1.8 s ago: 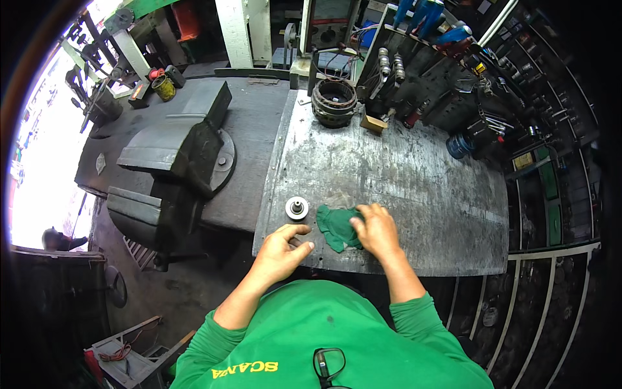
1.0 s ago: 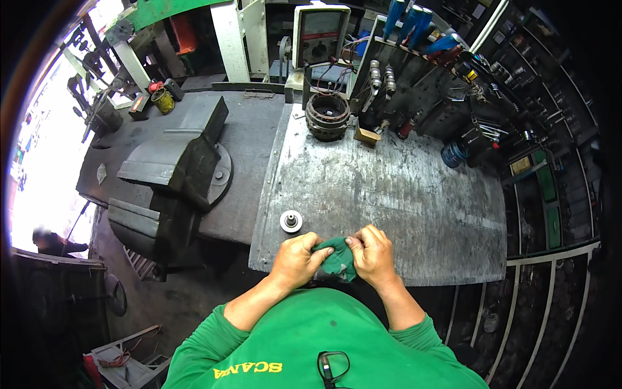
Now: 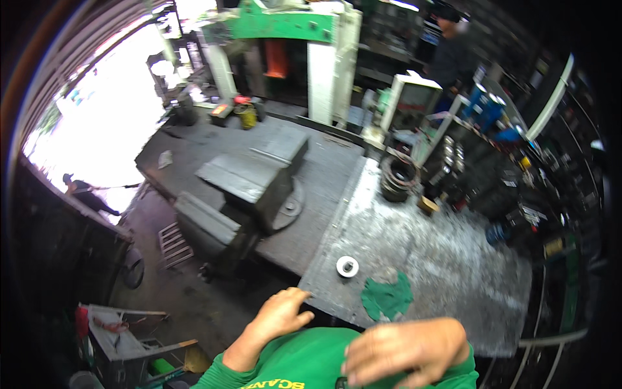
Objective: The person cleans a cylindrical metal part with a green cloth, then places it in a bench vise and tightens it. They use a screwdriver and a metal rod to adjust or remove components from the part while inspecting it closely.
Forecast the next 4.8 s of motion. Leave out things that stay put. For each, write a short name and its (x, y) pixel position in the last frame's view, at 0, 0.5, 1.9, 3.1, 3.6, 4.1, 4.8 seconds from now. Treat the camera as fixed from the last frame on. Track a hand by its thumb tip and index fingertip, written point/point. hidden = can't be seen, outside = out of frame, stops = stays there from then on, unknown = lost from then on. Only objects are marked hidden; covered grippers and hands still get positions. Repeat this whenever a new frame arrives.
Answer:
left hand: (311, 316)/(309, 294) (318, 319)/(317, 299) (309, 306)/(306, 305) (298, 318)/(302, 307) outside unknown
right hand: outside/(356, 379) outside (343, 310)/(343, 290) (354, 298)/(354, 291) outside/(466, 366) unknown

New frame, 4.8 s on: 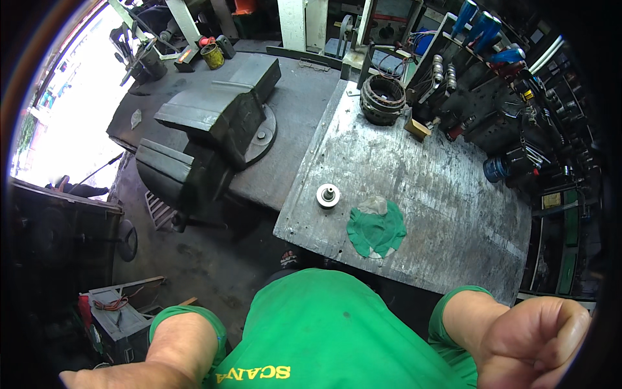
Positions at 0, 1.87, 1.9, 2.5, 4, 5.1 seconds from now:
cylindrical metal part with shaft: (328, 194) (212, 263) (212, 263) (193, 274) (126, 225) (117, 181)

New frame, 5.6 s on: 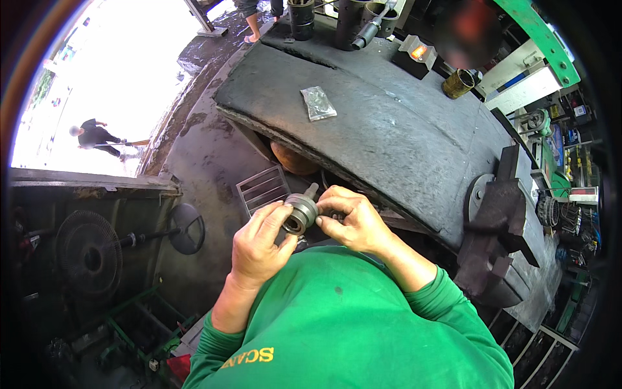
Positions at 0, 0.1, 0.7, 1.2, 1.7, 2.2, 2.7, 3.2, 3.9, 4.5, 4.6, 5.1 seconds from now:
cylindrical metal part with shaft: (301, 211) (303, 212) (295, 222) (296, 224) (298, 224) (294, 221) (286, 216) (287, 211) (290, 210) stops
left hand: (290, 230)/(289, 207) (291, 234)/(292, 210) (292, 242)/(279, 216) (288, 240)/(281, 213) (287, 237)/(288, 219) (273, 226)/(288, 214) (267, 223)/(280, 210) (277, 225)/(270, 202) (283, 224)/(275, 202) (287, 230)/(275, 202) stops
right hand: (321, 224)/(318, 212) (323, 224)/(320, 213) (320, 223)/(312, 197) (320, 221)/(315, 209) (324, 223)/(322, 213) (319, 229)/(319, 213) (315, 225)/(313, 208) (315, 214)/(310, 198) (320, 213)/(315, 199) stops

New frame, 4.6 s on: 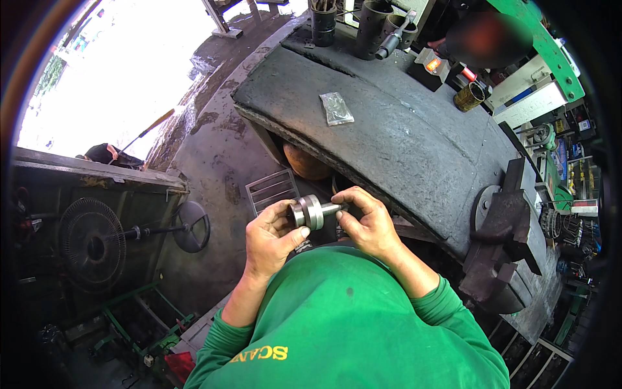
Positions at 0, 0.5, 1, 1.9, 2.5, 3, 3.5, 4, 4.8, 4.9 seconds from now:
left hand: (306, 231)/(295, 200) (306, 233)/(297, 198) (294, 232)/(302, 203) (292, 233)/(306, 210) (308, 236)/(296, 206) (310, 240)/(298, 206) (310, 240)/(305, 210) (314, 239)/(303, 209) (313, 234)/(301, 202) (311, 234)/(300, 200)

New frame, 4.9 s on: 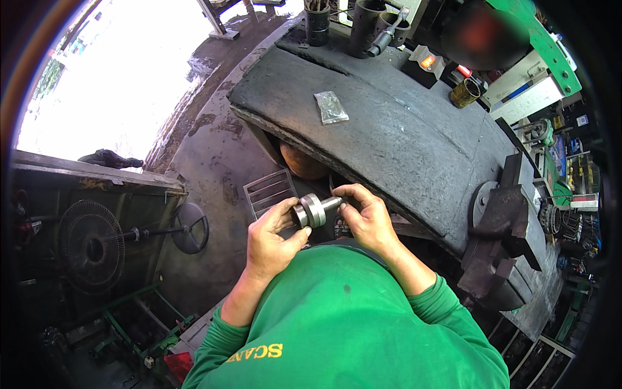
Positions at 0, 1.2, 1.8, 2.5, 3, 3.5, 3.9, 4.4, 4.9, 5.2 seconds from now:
cylindrical metal part with shaft: (313, 210) (315, 212) (313, 216) (312, 220) (320, 222) (324, 217) (320, 213) (319, 211) (319, 209) (327, 207)
left hand: (306, 232)/(294, 198) (305, 233)/(298, 202) (306, 234)/(310, 211) (305, 236)/(313, 212) (310, 232)/(297, 191) (319, 239)/(309, 200) (317, 235)/(303, 199) (317, 231)/(303, 199) (317, 229)/(305, 196) (326, 229)/(314, 193)
right hand: (343, 208)/(336, 194) (342, 207)/(334, 193) (333, 212)/(328, 194) (322, 229)/(314, 211) (335, 229)/(321, 209) (347, 219)/(318, 210) (339, 214)/(316, 210) (335, 214)/(315, 209) (335, 212)/(317, 205) (345, 210)/(325, 200)

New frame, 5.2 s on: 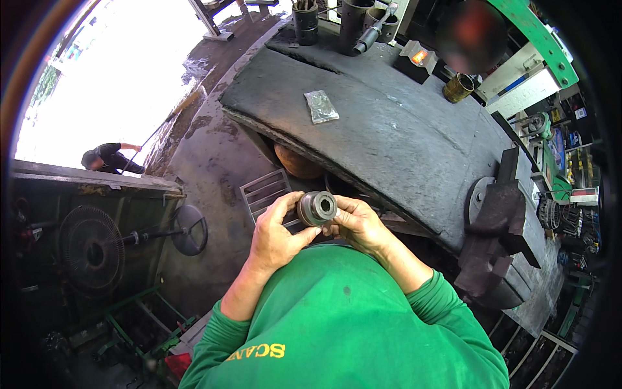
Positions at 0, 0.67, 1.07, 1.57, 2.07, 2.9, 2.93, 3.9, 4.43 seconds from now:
cylindrical metal part with shaft: (317, 208) (345, 212) (337, 241) (377, 288) (521, 267) (524, 233) stops
steel vise handle: hidden hidden (447, 293) (447, 293) (447, 293) (447, 293) (447, 293) (479, 300) (485, 308)
left hand: (316, 229)/(303, 194) (349, 231)/(347, 202) (329, 261)/(339, 234) (373, 311)/(382, 278) (514, 291)/(522, 251) (515, 251)/(523, 221) (515, 251)/(523, 220) (516, 252)/(525, 227) (516, 251)/(525, 229)
right hand: (333, 211)/(315, 201) (365, 218)/(354, 212) (347, 277)/(346, 269) (381, 313)/(378, 305) (446, 321)/(446, 309) (438, 309)/(437, 304) (436, 307)/(435, 302) (450, 314)/(467, 290) (453, 311)/(472, 294)

